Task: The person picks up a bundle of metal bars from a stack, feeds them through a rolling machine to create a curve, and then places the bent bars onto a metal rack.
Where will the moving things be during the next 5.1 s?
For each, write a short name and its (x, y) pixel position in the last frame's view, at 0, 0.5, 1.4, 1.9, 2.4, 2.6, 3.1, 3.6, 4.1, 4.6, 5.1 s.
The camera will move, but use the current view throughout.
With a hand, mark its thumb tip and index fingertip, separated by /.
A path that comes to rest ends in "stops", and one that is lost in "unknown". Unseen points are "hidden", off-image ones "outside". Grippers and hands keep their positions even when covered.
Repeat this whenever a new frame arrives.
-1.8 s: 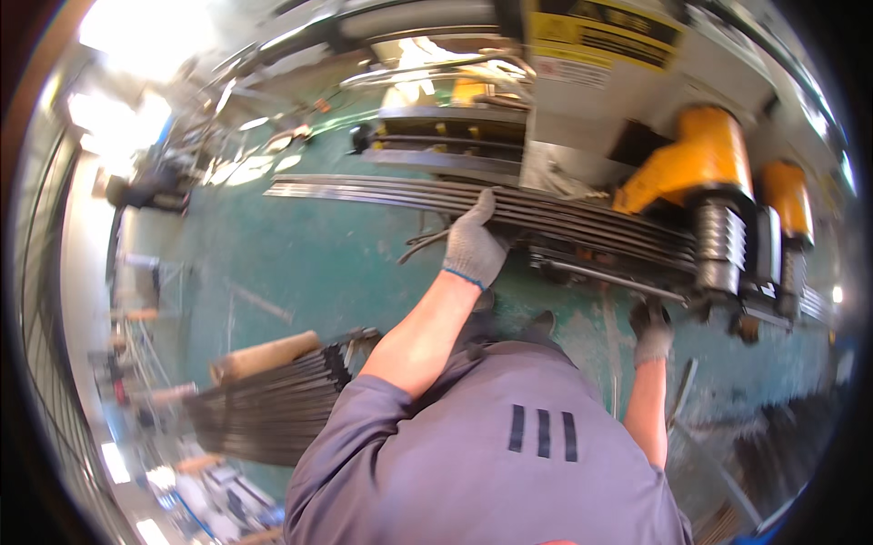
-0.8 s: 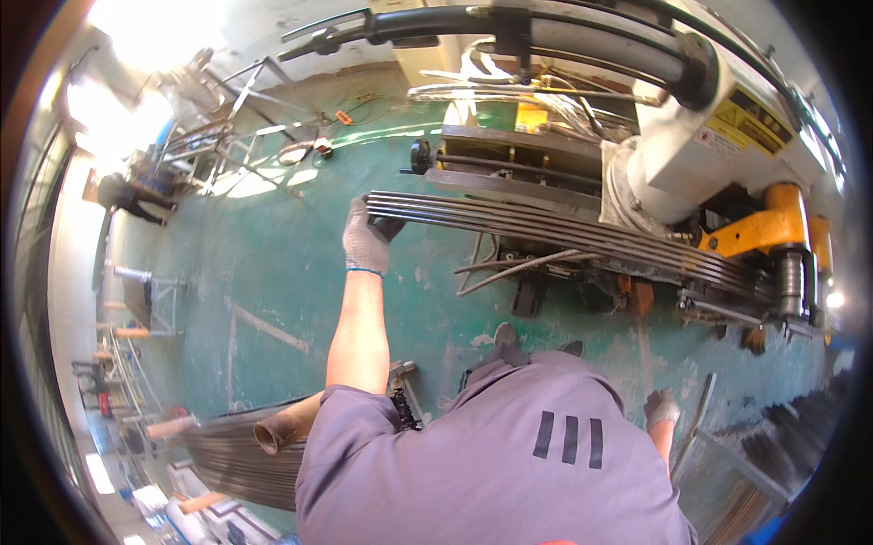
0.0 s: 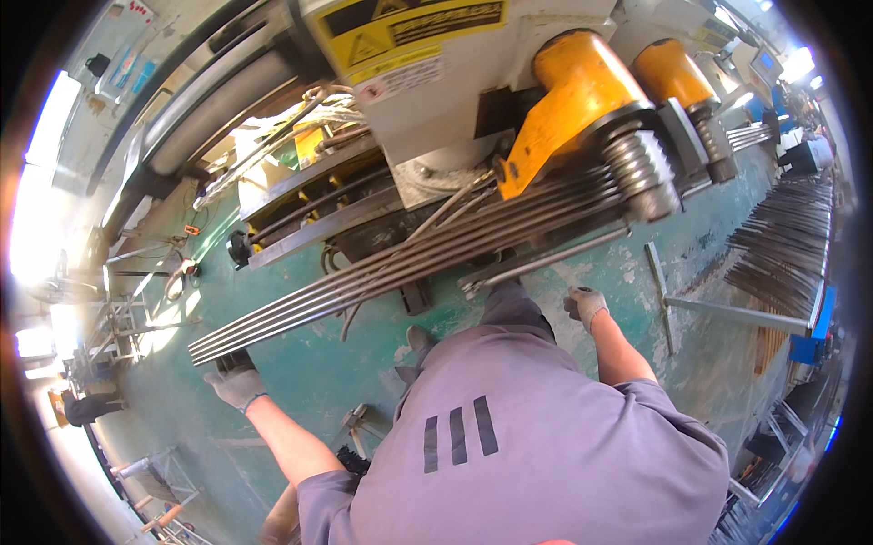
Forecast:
bundle of metal bars: (587, 195) (525, 230) (634, 173) (644, 168) (676, 181) (683, 181) (684, 188) (683, 184) (681, 185) (674, 183) (664, 189)
left hand: (204, 373)/(215, 344) (409, 287)/(408, 273) (340, 297)/(349, 260) (273, 284)/(293, 236) unknown
right hand: (571, 287)/(569, 292) (590, 250)/(586, 254) (651, 206)/(650, 195) (661, 176)/(658, 164) (666, 148)/(655, 138) (659, 133)/(653, 122) (661, 133)/(656, 123) (657, 131)/(656, 122) (660, 134)/(656, 124) (655, 130)/(654, 121) (632, 149)/(630, 133)

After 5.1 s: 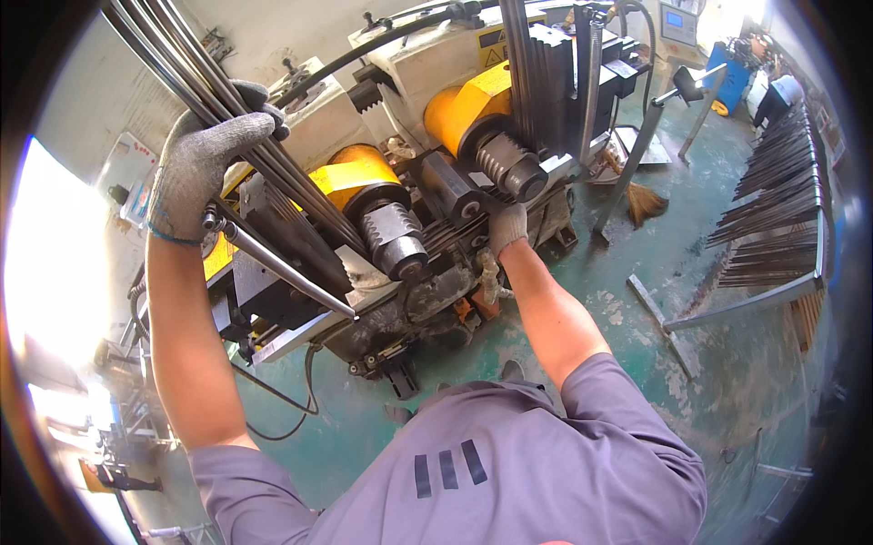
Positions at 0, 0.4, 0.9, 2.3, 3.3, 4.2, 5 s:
bundle of metal bars: (447, 237) (446, 238) (450, 237) (819, 294) hidden hidden hidden
left hand: (258, 120)/(261, 98) (256, 115)/(255, 98) (247, 126)/(249, 102) (715, 342)/(709, 332) (522, 526)/(514, 522) outside outside
right hand: (483, 204)/(476, 191) (473, 204)/(472, 196) (469, 201)/(473, 191) (823, 268)/(823, 275) (661, 354)/(659, 349) outside outside

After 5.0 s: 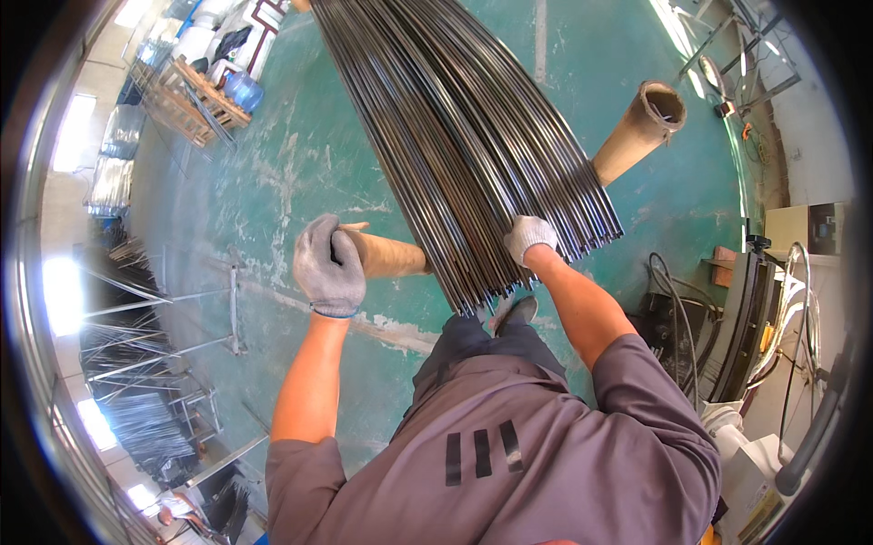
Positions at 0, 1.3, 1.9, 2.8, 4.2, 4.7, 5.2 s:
bundle of metal bars: (457, 116) (500, 278) (580, 446) outside outside outside (670, 538)
left hand: (339, 234)/(336, 219) (504, 227)/(506, 232) (622, 346)/(627, 341) (771, 393)/(761, 402) (758, 416)/(753, 425) (733, 445)/(730, 446) (748, 430)/(745, 427)
right hand: (510, 235)/(521, 234) (558, 471)/(560, 473) (566, 510)/(575, 505) outside (643, 532)/(650, 531) outside/(639, 538) (604, 523)/(604, 517)

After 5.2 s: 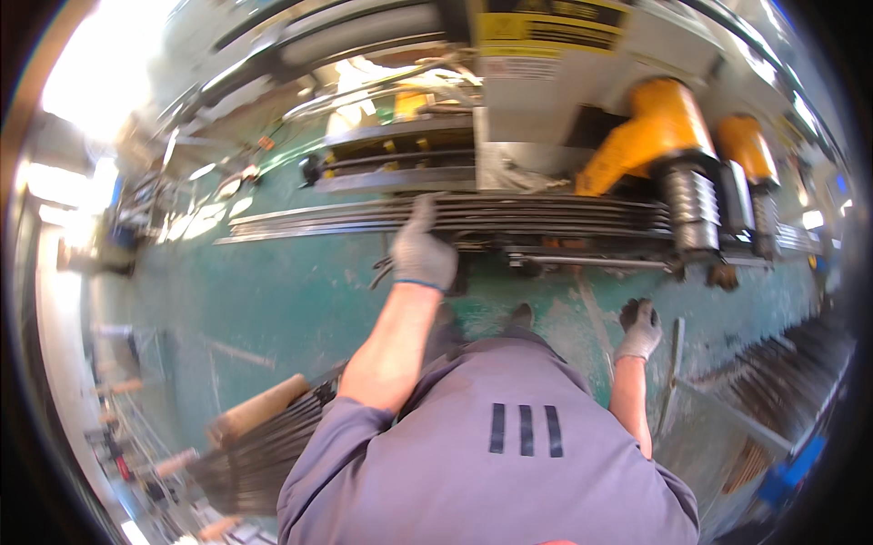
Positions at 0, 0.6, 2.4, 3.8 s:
bundle of metal bars: (648, 221) (581, 214) (612, 269) (688, 212)
left hand: (422, 198)/(431, 191) (215, 239)/(232, 234) (449, 254)/(462, 251) (392, 199)/(411, 179)
right hand: (648, 300)/(641, 300) (589, 348)/(583, 353) (619, 313)/(619, 320) (724, 230)/(712, 216)

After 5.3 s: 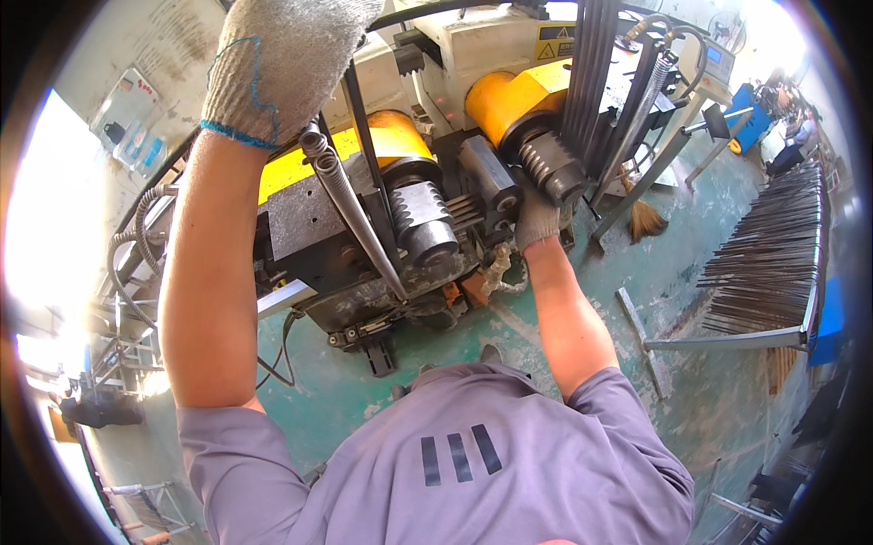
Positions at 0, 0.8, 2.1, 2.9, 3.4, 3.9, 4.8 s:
bundle of metal bars: (464, 214) (474, 217) (481, 224) (478, 225) (623, 321) (794, 386) hidden
left hand: outside (328, 4)/outside (289, 51)/(292, 22) (292, 59)/(276, 33) (299, 350)/(288, 280) (640, 397)/(647, 381) (592, 446)/(587, 437)
right hand: (517, 173)/(520, 164) (504, 174)/(509, 163) (501, 189)/(505, 180) (491, 196)/(491, 190) (603, 286)/(604, 279) (798, 358)/(799, 358) (686, 379)/(690, 376)

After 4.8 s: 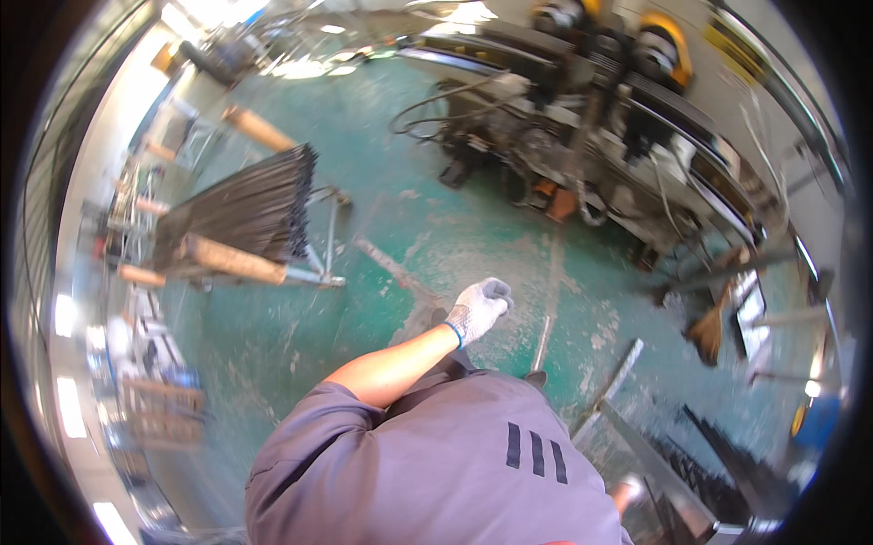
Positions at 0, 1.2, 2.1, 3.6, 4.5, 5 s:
bundle of metal bars: hidden hidden (234, 197) (419, 101) (569, 64) (596, 85)
left hand: (502, 305)/(508, 295) (197, 233)/(195, 231) (218, 211)/(214, 208) (329, 69)/(334, 63) (446, 25)/(453, 26) (416, 17)/(426, 19)
right hand: (595, 447)/(598, 453) (289, 213)/(292, 198) (286, 197)/(291, 195) (520, 139)/(525, 135) (595, 78)/(602, 87) (604, 105)/(605, 98)

